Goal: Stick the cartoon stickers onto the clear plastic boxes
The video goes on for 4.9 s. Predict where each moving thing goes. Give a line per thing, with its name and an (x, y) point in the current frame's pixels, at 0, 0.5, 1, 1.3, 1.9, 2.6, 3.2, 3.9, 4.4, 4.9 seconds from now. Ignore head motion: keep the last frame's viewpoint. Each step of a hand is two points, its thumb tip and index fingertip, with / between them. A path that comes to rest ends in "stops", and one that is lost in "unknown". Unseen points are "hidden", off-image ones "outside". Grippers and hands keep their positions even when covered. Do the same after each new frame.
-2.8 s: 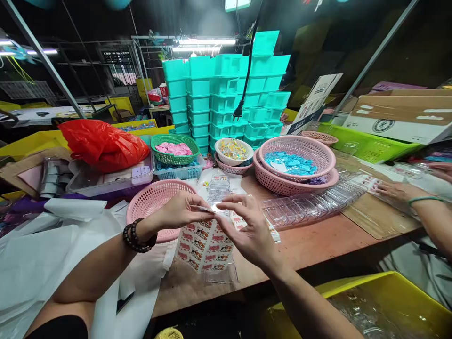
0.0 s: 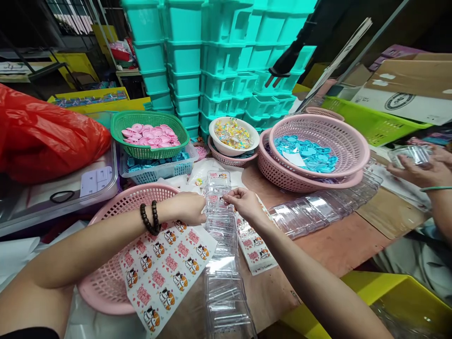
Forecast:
cartoon cat sticker sheet: (166, 270) (167, 270) (167, 269) (167, 270) (168, 266) (178, 254) (182, 255) (194, 262) (189, 264) (205, 296)
left hand: (204, 216)/(199, 211) (204, 217)/(199, 211) (204, 216)/(199, 211) (204, 217)/(199, 212) (210, 218)/(212, 198) (218, 203)/(214, 188) (220, 211)/(217, 193) (202, 238)/(197, 200) (191, 261)/(188, 234) (196, 273)/(191, 246)
right hand: (222, 195)/(227, 198) (220, 193)/(227, 196) (220, 194)/(226, 197) (221, 194)/(226, 197) (222, 196)/(226, 198) (220, 181)/(232, 183) (215, 183)/(227, 184) (212, 228)/(209, 206) unknown

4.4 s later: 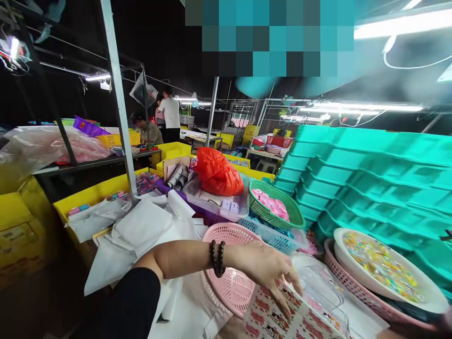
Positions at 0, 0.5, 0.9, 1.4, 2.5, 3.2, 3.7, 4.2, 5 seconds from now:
cartoon cat sticker sheet: (286, 318) outside outside (268, 324) (260, 304) (258, 306) (257, 306) outside outside
cartoon cat sticker: hidden hidden (332, 338) outside (322, 313) (316, 310) (314, 316) stops
left hand: (293, 315)/(293, 295) (302, 326)/(297, 305) (303, 336)/(289, 319) (283, 297)/(282, 300) (306, 299)/(294, 292) (309, 308)/(309, 296) (308, 307)/(309, 295) (318, 328)/(313, 305) outside

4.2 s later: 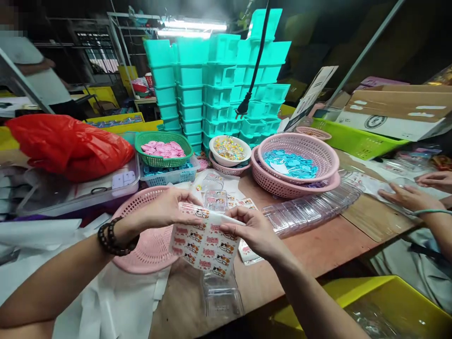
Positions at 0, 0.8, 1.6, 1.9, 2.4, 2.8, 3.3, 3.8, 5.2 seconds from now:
cartoon cat sticker sheet: (205, 242) outside (227, 305) (231, 300) (229, 304) (228, 306) (229, 308) (225, 305) (229, 330)
cartoon cat sticker: hidden hidden (238, 281) (216, 219) stops
left hand: (205, 223)/(203, 208) (226, 331)/(220, 322) (211, 279)/(216, 289) (212, 284)/(214, 283) (214, 291)/(216, 286) (214, 290)/(216, 285) (214, 288)/(217, 285) (207, 281)/(213, 274) (209, 316)/(209, 314)
right hand: (217, 226)/(224, 224) (235, 325)/(231, 325) (253, 286)/(241, 285) (216, 215)/(226, 219) (212, 211)/(221, 217) (211, 212)/(221, 218) (216, 216)/(220, 218) (230, 295)/(229, 282) (227, 266)/(233, 268)

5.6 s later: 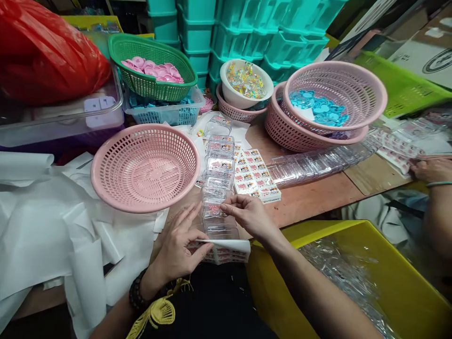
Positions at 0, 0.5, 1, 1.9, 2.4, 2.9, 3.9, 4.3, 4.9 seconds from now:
cartoon cat sticker sheet: (225, 250) (225, 253) (225, 253) (215, 255) (238, 289) (236, 294) (215, 275) (219, 277) (225, 282)
clear plastic box: (221, 231) (221, 231) (221, 231) (221, 231) (221, 231) (221, 231) (221, 231) (218, 241) (217, 236)
cartoon cat sticker: hidden hidden hidden hidden hidden (246, 314) (236, 243) (229, 244) (246, 236)
left hand: (208, 241)/(208, 242) (208, 242)/(208, 243) (210, 241)/(210, 243) (215, 249)/(215, 243) (225, 267)/(226, 257) (217, 275)/(217, 276) (209, 268)/(212, 268) (211, 271)/(215, 271) (208, 276)/(210, 276)
right hand: (217, 205)/(222, 208) (214, 205)/(221, 208) (213, 204)/(221, 208) (229, 248)/(229, 246) (237, 264)/(235, 267) (264, 297)/(258, 308) (232, 237)/(238, 241) (230, 242)/(236, 251) (250, 243)/(257, 240)

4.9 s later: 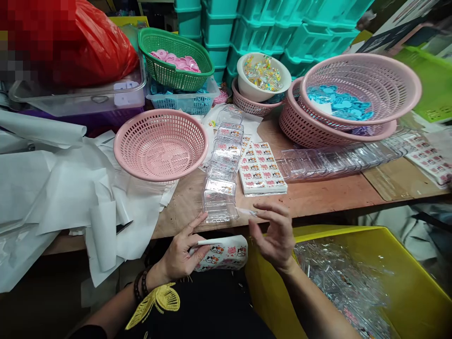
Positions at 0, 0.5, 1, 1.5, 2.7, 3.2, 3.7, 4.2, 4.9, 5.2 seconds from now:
cartoon cat sticker sheet: (222, 253) (220, 249) (222, 245) (223, 247) (221, 246) (224, 249) (223, 246) (228, 247) (221, 244) (213, 256)
clear plastic box: (220, 214) (220, 214) (220, 214) (220, 214) (220, 214) (223, 213) (369, 250) (355, 321) hidden hidden
cartoon cat sticker: (245, 212) (220, 210) (219, 211) (219, 214) (220, 214) (224, 213) (369, 250) (355, 321) hidden hidden
left hand: (206, 246)/(208, 246) (205, 244)/(209, 244) (206, 245)/(211, 245) (206, 246)/(212, 245) (209, 239)/(215, 241) (210, 240)/(214, 242) (204, 230)/(206, 234) (211, 229)/(206, 241) (215, 241)/(212, 231) (213, 247)/(210, 245)
right hand: (249, 219)/(256, 214) (219, 206)/(231, 210) (216, 207)/(231, 212) (216, 209)/(232, 213) (218, 209)/(229, 214) (233, 208)/(233, 207) (360, 259)/(353, 252) (391, 268)/(404, 272) (229, 238)/(233, 245) (237, 243)/(225, 242)

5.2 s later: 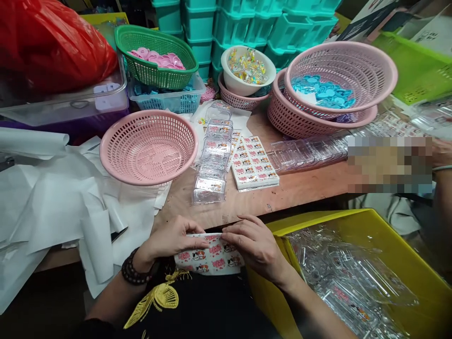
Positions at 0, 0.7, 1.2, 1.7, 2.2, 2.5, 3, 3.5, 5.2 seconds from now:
cartoon cat sticker sheet: (210, 255) (220, 223) (220, 221) (223, 225) (223, 227) (224, 228) (223, 227) (222, 226) (220, 223)
cartoon cat sticker: (220, 241) (221, 170) (218, 165) (211, 199) (205, 200) (204, 200) (205, 200) (212, 198) (212, 198)
left hand: (210, 245)/(206, 243) (208, 219)/(210, 219) (206, 218)/(210, 218) (205, 224)/(210, 224) (205, 226)/(210, 225) (205, 227)/(210, 226) (206, 226)/(211, 225) (207, 224)/(212, 225) (218, 203)/(210, 219)
right hand: (231, 240)/(220, 240) (227, 195)/(221, 173) (228, 191)/(221, 170) (219, 193)/(223, 197) (204, 194)/(213, 197) (204, 194)/(214, 197) (206, 194)/(213, 198) (220, 202)/(225, 191) unknown

